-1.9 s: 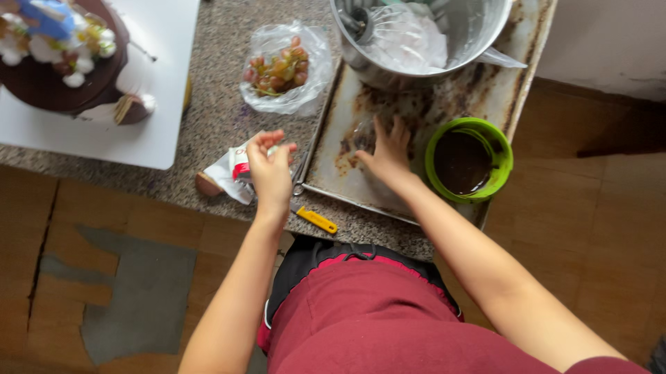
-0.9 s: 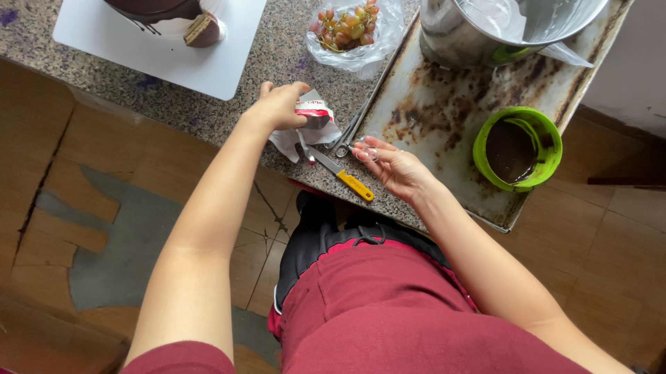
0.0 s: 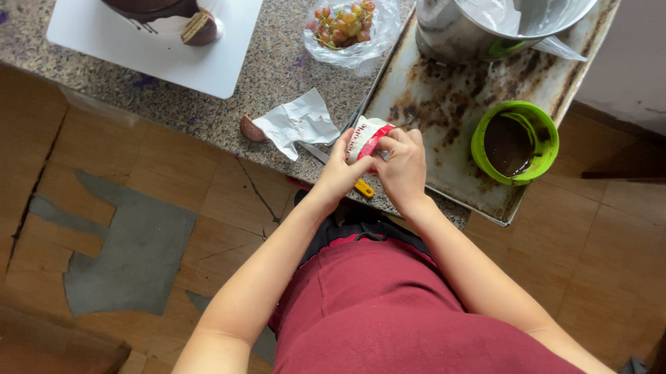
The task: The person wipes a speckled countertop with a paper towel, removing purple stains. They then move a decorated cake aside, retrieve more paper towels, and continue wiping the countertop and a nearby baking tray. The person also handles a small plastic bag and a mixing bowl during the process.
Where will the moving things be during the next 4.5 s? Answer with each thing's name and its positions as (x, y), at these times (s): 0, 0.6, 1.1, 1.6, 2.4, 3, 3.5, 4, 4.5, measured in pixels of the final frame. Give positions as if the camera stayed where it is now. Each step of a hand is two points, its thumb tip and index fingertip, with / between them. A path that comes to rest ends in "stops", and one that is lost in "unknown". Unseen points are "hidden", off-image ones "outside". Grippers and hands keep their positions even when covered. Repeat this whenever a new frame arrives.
red and white snack wrapper: (367, 140) (320, 209) (100, 267) outside outside outside hidden hidden hidden
chocolate pie half: (251, 129) (251, 129) (251, 129) (251, 129) (251, 129) (251, 129) (251, 129) (251, 129) (268, 123)
left hand: (372, 158)/(352, 128) (316, 210)/(322, 194) (167, 243)/(176, 230) outside outside outside outside (200, 169)/(214, 161) (248, 124)/(252, 112)
right hand: (370, 156)/(373, 145) (338, 210)/(334, 207) (118, 263)/(114, 243) outside outside outside outside (128, 284)/(147, 270) (254, 158)/(281, 151)

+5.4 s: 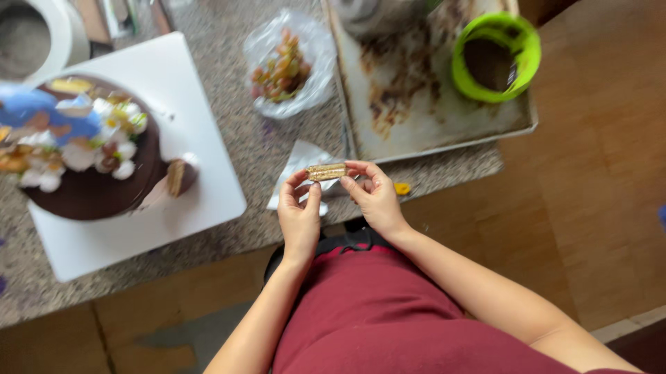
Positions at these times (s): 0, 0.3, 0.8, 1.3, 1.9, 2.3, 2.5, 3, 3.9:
chocolate pie half: (327, 171) (401, 134) (433, 112) outside outside outside outside hidden hidden
clear plastic bag of grapes: (286, 66) (286, 66) (286, 66) (286, 66) (286, 66) (286, 66) (286, 66) (313, 61) (351, 91)
left hand: (317, 186)/(307, 173) (396, 138)/(385, 125) (430, 120)/(413, 102) (507, 50)/(502, 34) (543, 13)/outside (472, 66)/(466, 57) (346, 98)/(339, 91) (299, 40)/(288, 8) (328, 53)/(320, 38)
right hand: (344, 183)/(346, 166) (422, 146)/(423, 133) (455, 118)/(450, 105) outside outside outside outside (340, 107)/(319, 83) (411, 83)/(391, 57)

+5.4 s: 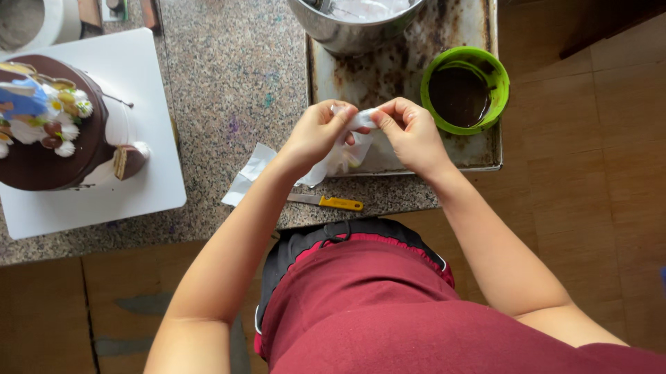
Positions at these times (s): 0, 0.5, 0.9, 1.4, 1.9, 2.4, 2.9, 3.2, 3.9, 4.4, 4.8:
clear plastic bag of grapes: (349, 140) (364, 139) (367, 144) (357, 151) (344, 173) (339, 172) (335, 163) (352, 149) (359, 154) (374, 151) (377, 128)
left hand: (355, 106)/(361, 116) (352, 144)/(347, 123) (338, 177)/(335, 156) (343, 136)/(333, 113) (361, 155)/(366, 150) (355, 155)/(343, 102) (339, 133)/(353, 131) (344, 165)/(343, 167) (354, 162)/(350, 159) (326, 152)/(320, 148) (446, 152)/(433, 143)
right hand: (373, 116)/(372, 117) (389, 131)/(394, 125) (403, 145)/(396, 153) (375, 134)/(374, 125) (351, 147)/(344, 115) (343, 153)/(346, 142) (354, 147)/(357, 150) (367, 138)/(352, 126) (360, 161)/(357, 154) (399, 164)/(404, 166) (390, 156)/(390, 147)

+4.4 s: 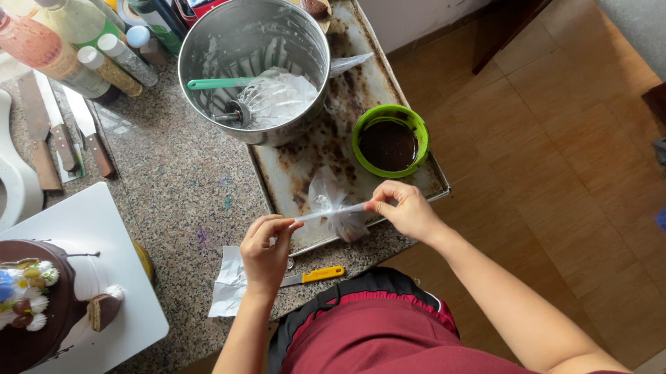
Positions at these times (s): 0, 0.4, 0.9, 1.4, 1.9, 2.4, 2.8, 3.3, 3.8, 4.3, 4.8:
clear plastic bag of grapes: (336, 206) (327, 188) (407, 43) (364, 11) stops
green bowl of chocolate: (389, 141) (389, 141) (389, 141) (407, 131) (390, 92) (391, 72) stops
yellow-handled knife: (311, 276) (311, 276) (311, 276) (311, 276) (311, 276) (311, 276) (315, 266) (333, 275) (351, 248) (319, 275) (276, 240)
small metal scissors: hidden (298, 245) (298, 245) (298, 245) (298, 245) (298, 245) (298, 245) (298, 245) (284, 236) (279, 241) (274, 247)
left hand: (298, 220)/(291, 219) (390, 187)/(378, 184) (380, 174)/(369, 168) (389, 163)/(392, 167) (382, 119)/(383, 120) (354, 172)/(347, 165) (267, 295)/(257, 291) (289, 269)/(280, 260) (303, 257)/(280, 258) (289, 241)/(284, 242) (270, 235)/(276, 245)
right hand: (367, 207)/(372, 207) (356, 203)/(353, 195) (416, 28)/(410, 23) (379, 29)/(389, 2) (460, 106)/(448, 114) (394, 146)/(390, 142) (336, 270)/(331, 261) (354, 258)/(349, 254) (359, 251)/(362, 240) (323, 278)/(324, 267) (283, 248)/(279, 244)

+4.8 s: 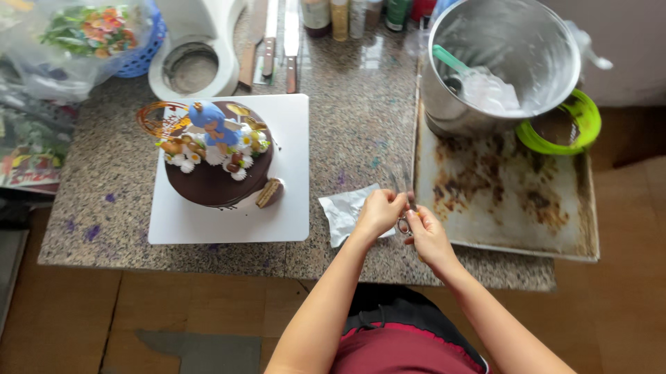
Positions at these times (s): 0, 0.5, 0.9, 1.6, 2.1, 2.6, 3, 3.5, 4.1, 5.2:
yellow-handled knife: (411, 202) (330, 85) (276, 67) (275, 47) stops
small metal scissors: (401, 208) (319, 67) (275, 33) hidden hidden hidden hidden hidden hidden hidden
decorated cake on white board: (221, 159) (221, 159) (221, 159) (221, 159) (221, 159) (221, 159) (221, 159) (236, 153) (287, 106) (515, 23)
left hand: (404, 196)/(399, 208) (362, 115)/(346, 101) (351, 115)/(338, 103) (271, 191)/(259, 183) (393, 178)/(388, 166) (388, 166)/(379, 154) (137, 193)/(128, 188) (135, 177)/(170, 175) (141, 127)/(191, 127) (427, 23)/(445, 33)
right hand: (411, 213)/(403, 208) (323, 85)/(326, 92) (273, 46)/(279, 47) (367, 140)/(360, 134) (454, 35)/(449, 21) (458, 39)/(462, 19) (340, 135)/(331, 136) (315, 138)/(298, 140) (404, 78)/(358, 95) outside/(597, 14)

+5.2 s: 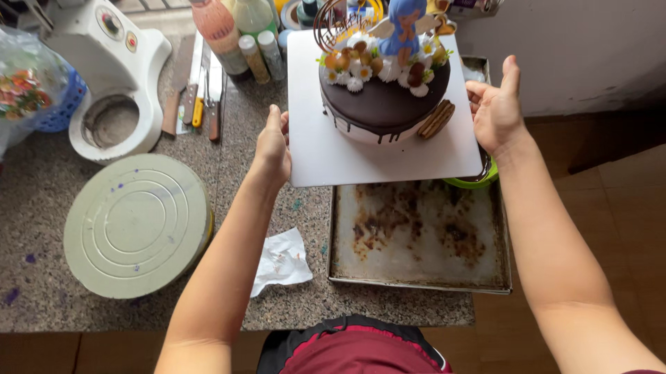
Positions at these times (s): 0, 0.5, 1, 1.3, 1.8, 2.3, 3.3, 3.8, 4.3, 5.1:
pale green cake turntable: (137, 224) (137, 224) (137, 224) (128, 220) (132, 217) (207, 122) (172, 164) stops
white paper towel: (281, 261) (281, 261) (281, 261) (281, 261) (281, 261) (281, 261) (265, 252) (245, 265) (225, 257) (394, 287)
left hand: (274, 108)/(304, 111) (272, 204)/(268, 196) (197, 277)/(195, 269) (106, 286)/(105, 275) (104, 278)/(98, 258) (187, 168)/(182, 154) (224, 252)/(222, 233) (195, 264)/(205, 261) (192, 275)/(212, 269) (164, 273)/(184, 271)
right hand: (516, 61)/(449, 84) (499, 173)/(505, 161) (252, 258)/(261, 237) (180, 250)/(200, 234) (170, 246)/(184, 222) (263, 161)/(260, 157) (236, 263)/(246, 249) (239, 277)/(238, 271) (191, 301)/(193, 275) (354, 299)/(366, 285)

